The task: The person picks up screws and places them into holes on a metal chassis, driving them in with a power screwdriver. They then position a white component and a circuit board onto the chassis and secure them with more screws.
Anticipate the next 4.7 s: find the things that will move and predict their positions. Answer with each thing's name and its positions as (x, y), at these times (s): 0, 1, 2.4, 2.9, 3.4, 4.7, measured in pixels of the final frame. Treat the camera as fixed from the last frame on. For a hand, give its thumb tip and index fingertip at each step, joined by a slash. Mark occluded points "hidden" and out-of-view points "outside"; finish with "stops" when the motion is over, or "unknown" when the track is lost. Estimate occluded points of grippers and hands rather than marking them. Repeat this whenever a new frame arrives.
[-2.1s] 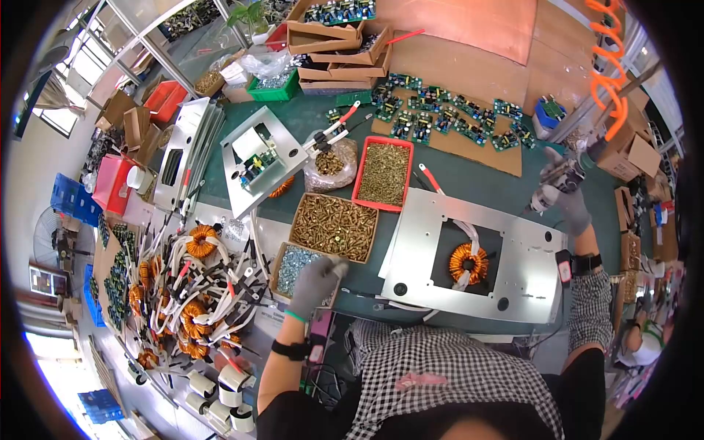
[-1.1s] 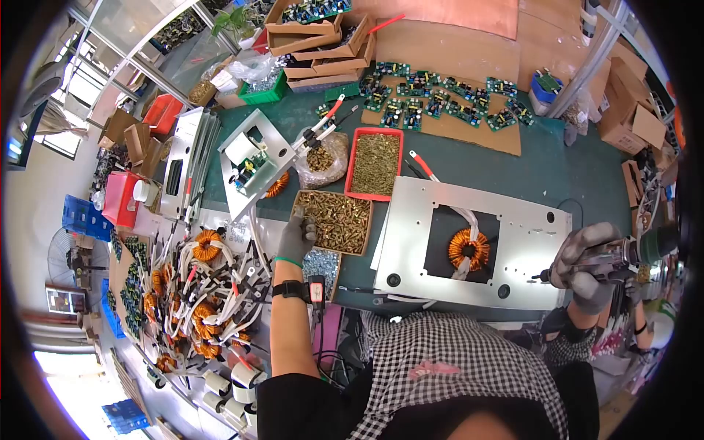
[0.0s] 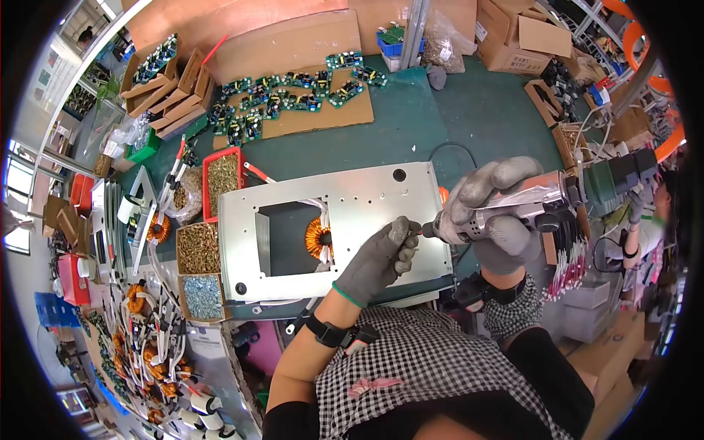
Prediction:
pneumatic power screwdriver: (523, 203) (462, 171) (426, 194) (440, 203) (442, 208) (417, 230)
brass screw: (415, 230) (412, 208) (396, 213) (391, 224) (387, 229) (377, 246)
left hand: (399, 219)/(419, 230) (363, 253)/(360, 239) (376, 267)/(371, 259) (380, 260)/(375, 253) (379, 264)/(373, 257) (380, 272)/(376, 264)
right hand: (498, 228)/(507, 169) (427, 181)/(431, 154) (399, 201)/(402, 170) (407, 212)/(411, 183) (404, 217)/(408, 188) (384, 241)/(386, 218)

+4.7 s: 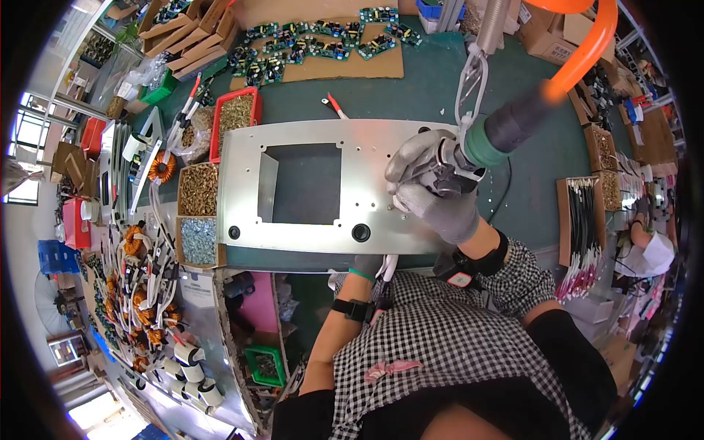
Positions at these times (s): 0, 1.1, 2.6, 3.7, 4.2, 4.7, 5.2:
pneumatic power screwdriver: (445, 170) (589, 140) (471, 129) (450, 91) (442, 107) (434, 110) (419, 107)
brass screw: hidden hidden (411, 168) (390, 152) stops
left hand: (390, 236)/(387, 227) (453, 162)/(454, 152) (405, 190)/(402, 161) (368, 174)/(374, 172) (369, 171)/(375, 169) (371, 169)/(377, 167) (345, 186)/(353, 183)
right hand: (401, 186)/(407, 154) (550, 143)/(563, 105) (432, 137)/(442, 99) (404, 103)/(414, 67) (395, 115)/(408, 83) (390, 122)/(402, 100) (384, 124)/(385, 74)

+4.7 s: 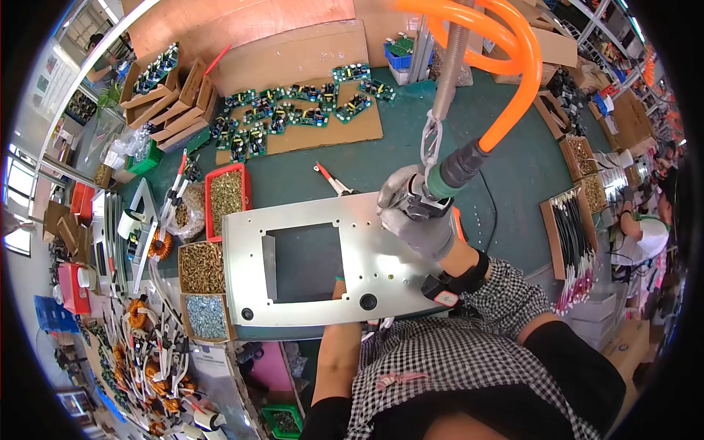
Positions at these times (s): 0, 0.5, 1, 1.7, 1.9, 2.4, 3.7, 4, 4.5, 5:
pneumatic power screwdriver: (421, 199) (408, 202) (398, 203) (388, 207) (397, 206) (404, 205) (401, 204) (407, 203) (414, 199) (419, 199)
left hand: (364, 236)/(369, 232) (342, 257)/(349, 252) (201, 303)/(200, 300) (214, 214)/(214, 212) (190, 207)/(190, 203) (186, 223)/(184, 218) (209, 315)/(207, 314) (293, 320)/(286, 318) (323, 279)/(320, 274) (356, 228)/(363, 221)
right hand: (383, 216)/(392, 194) (379, 219)/(375, 172) (378, 212)/(371, 176) (369, 208)/(368, 172) (378, 212)/(374, 175) (386, 205)/(392, 170) (379, 211)/(376, 176) (383, 217)/(378, 183) (384, 216)/(381, 183) (385, 217)/(386, 180)

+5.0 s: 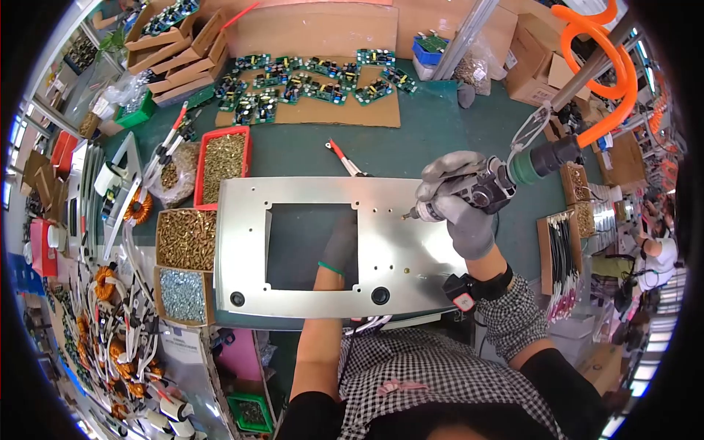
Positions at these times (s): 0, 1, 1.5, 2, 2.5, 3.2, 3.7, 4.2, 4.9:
pneumatic power screwdriver: (481, 188) (485, 191) (480, 188) (480, 192) (479, 192) (472, 193) (465, 190) (467, 201) (475, 203)
left hand: (372, 215)/(377, 208) (378, 207)/(379, 197) (381, 203)/(383, 195) (376, 192)/(379, 189) (366, 188)/(375, 184) (369, 183)/(373, 187) (368, 188)/(374, 189) (381, 206)/(382, 204) (374, 191)/(379, 189)

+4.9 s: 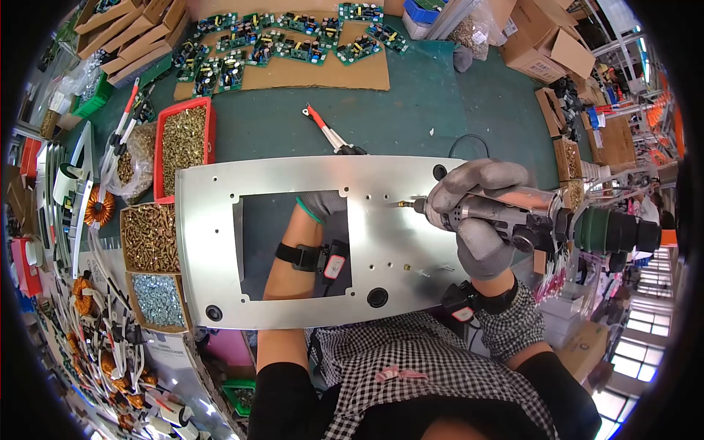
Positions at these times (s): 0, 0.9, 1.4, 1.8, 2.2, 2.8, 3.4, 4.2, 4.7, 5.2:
pneumatic power screwdriver: (517, 221) (510, 213) (512, 215) (517, 230) (537, 301) (507, 307) (506, 294) (507, 287) (506, 293) (503, 299)
left hand: (365, 171)/(369, 168) (336, 205)/(344, 198) (290, 262)/(284, 252) (301, 287)/(296, 279) (345, 311)/(348, 308) (400, 302)/(396, 286) (389, 295)/(391, 280) (403, 307)/(397, 293) (388, 272)/(380, 258) (388, 277)/(386, 265)
right hand: (463, 229)/(488, 175) (449, 217)/(481, 173) (467, 215)/(484, 166) (476, 237)/(494, 191) (493, 316)/(510, 282) (451, 312)/(480, 297) (454, 307)/(479, 287) (453, 296)/(476, 270) (457, 301)/(475, 272) (452, 303)/(472, 282)

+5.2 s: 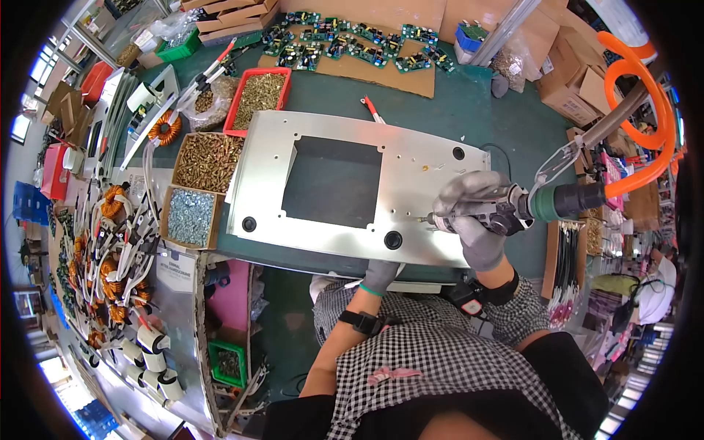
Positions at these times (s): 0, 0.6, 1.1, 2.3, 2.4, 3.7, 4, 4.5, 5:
pneumatic power screwdriver: (495, 210) (488, 217) (487, 194) (474, 205) (484, 202) (512, 187) (502, 190) (489, 201) (490, 207)
right hand: (452, 213)/(466, 181) (446, 217)/(463, 189) (514, 221)/(509, 149) (459, 221)/(464, 184) (465, 219)/(472, 186) (551, 178)/(489, 163) (531, 180)/(495, 157) (453, 211)/(462, 190) (453, 213)/(463, 192)

